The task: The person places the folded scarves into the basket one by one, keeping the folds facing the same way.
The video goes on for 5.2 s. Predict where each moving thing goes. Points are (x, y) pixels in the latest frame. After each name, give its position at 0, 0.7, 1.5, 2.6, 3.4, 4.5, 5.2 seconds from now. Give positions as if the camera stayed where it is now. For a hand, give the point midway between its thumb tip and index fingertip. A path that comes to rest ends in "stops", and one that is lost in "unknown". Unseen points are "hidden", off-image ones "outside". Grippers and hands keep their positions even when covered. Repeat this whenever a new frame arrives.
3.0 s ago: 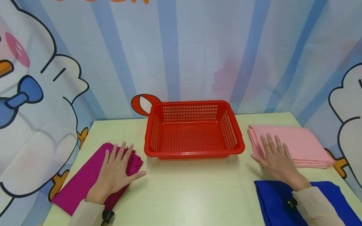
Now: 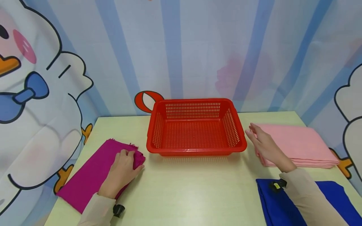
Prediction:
right hand: (242, 126) (238, 121) (235, 119) stops

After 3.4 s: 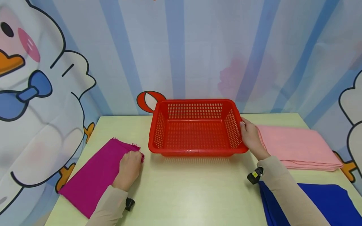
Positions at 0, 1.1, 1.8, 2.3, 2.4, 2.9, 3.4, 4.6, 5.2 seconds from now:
folded magenta scarf: (102, 176) (102, 176) (102, 177) (103, 178) (103, 178) (104, 179) (105, 180) (107, 184) (108, 184)
left hand: (142, 157) (144, 157) (145, 159) (144, 162) (144, 162) (145, 165) (145, 168) (145, 176) (145, 179)

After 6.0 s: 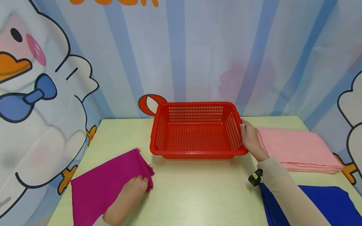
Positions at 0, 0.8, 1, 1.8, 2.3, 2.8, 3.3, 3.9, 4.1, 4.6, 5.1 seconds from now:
folded magenta scarf: (111, 186) (113, 187) (115, 188) (121, 190) (124, 192) (126, 193) (128, 193) (129, 194) (130, 194) (133, 195) (137, 197)
left hand: (148, 183) (150, 185) (151, 186) (157, 190) (159, 189) (162, 192) (163, 193) (165, 195) (166, 195) (167, 196) (171, 200)

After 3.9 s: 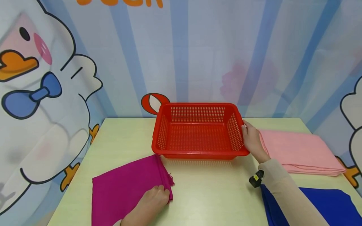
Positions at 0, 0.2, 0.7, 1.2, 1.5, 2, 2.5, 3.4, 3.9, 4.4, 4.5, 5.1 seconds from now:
folded magenta scarf: (131, 192) (132, 192) (134, 194) (138, 195) (139, 195) (142, 197) (146, 198) (153, 198) (156, 199) (160, 200) (161, 200) (165, 201)
left hand: (166, 194) (167, 195) (168, 195) (172, 200) (172, 199) (176, 201) (180, 203) (189, 211) (194, 211) (197, 212) (197, 210) (201, 216)

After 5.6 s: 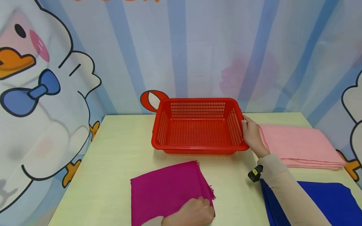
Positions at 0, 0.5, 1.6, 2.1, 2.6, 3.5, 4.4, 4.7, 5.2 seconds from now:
folded magenta scarf: (171, 197) (174, 198) (180, 199) stops
left hand: (208, 213) (212, 217) (215, 221) (218, 223) (218, 223) (214, 208) (187, 174) (177, 169) (161, 166)
right hand: (238, 116) (238, 116) (238, 116) (238, 116) (238, 116) (244, 122) (249, 133) (248, 140) (245, 150)

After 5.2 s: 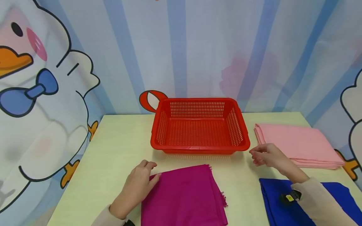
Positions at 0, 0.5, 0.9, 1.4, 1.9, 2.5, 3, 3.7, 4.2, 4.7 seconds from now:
left hand: (160, 166) (151, 167) (146, 169) (146, 173) (148, 176) (149, 180) (149, 185) stops
right hand: (244, 150) (235, 159) (228, 163) (218, 164) (211, 167) (209, 172) (209, 175) stops

